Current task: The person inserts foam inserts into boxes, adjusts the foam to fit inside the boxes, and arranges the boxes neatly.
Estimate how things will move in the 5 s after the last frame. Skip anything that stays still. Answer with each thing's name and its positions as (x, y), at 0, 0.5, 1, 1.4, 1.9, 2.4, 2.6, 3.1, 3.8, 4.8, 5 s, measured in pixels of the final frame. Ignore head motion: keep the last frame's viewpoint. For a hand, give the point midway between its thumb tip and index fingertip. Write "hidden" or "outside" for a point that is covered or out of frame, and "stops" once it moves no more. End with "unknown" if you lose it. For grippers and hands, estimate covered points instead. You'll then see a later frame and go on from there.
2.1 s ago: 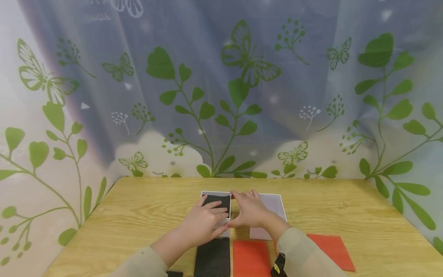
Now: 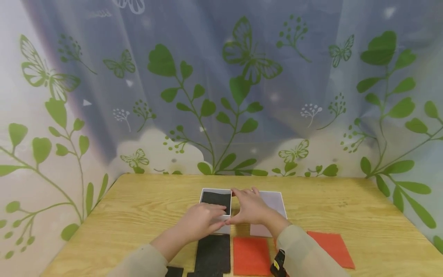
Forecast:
left hand: (226, 215) (215, 212) (208, 212) (207, 212) (212, 209) (219, 206) (219, 205) (224, 206) (233, 209) (224, 220) (219, 226)

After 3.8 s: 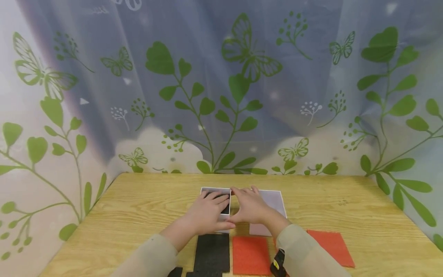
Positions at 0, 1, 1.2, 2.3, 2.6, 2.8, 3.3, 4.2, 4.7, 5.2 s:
black foam square: (204, 275) (204, 275) (204, 275) (204, 275) (204, 275) (204, 275) (212, 276) (208, 274) (205, 272) (206, 227)
left hand: (232, 208) (223, 220) (218, 225) (212, 264) (200, 267) (200, 272) outside outside (215, 273) (209, 225)

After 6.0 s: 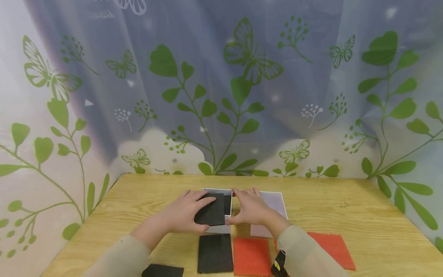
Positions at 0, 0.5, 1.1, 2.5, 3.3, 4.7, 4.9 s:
black foam square: (210, 209) (213, 203) (217, 203) (217, 201) stops
left hand: (214, 208) (215, 202) (218, 199) (220, 199) (211, 193) (214, 197) (223, 213)

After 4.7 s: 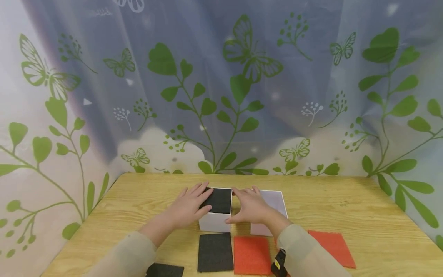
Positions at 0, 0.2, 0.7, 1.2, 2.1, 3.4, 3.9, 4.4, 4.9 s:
left hand: (214, 196) (223, 212) (226, 218) (227, 217) (224, 203) (217, 201) (222, 201) (211, 210) (210, 211)

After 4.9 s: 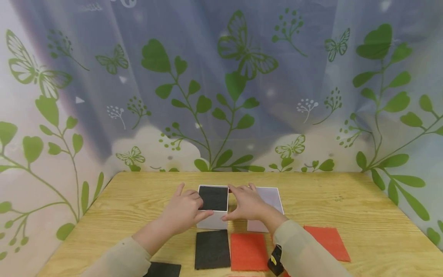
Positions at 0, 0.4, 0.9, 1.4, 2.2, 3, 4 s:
left hand: (206, 209) (209, 203) (213, 199) (219, 197) (227, 197) (223, 199) (214, 198)

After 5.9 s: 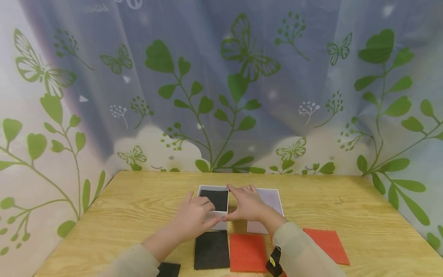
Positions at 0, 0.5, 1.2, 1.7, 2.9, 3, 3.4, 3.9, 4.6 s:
black foam square: (169, 270) (169, 270) (169, 270) (169, 270) (169, 270) (169, 270) (171, 272) (169, 266) (186, 227)
left hand: (217, 212) (228, 213) (228, 208) (222, 212) (198, 243) (193, 253) (180, 271) (181, 264) (197, 223)

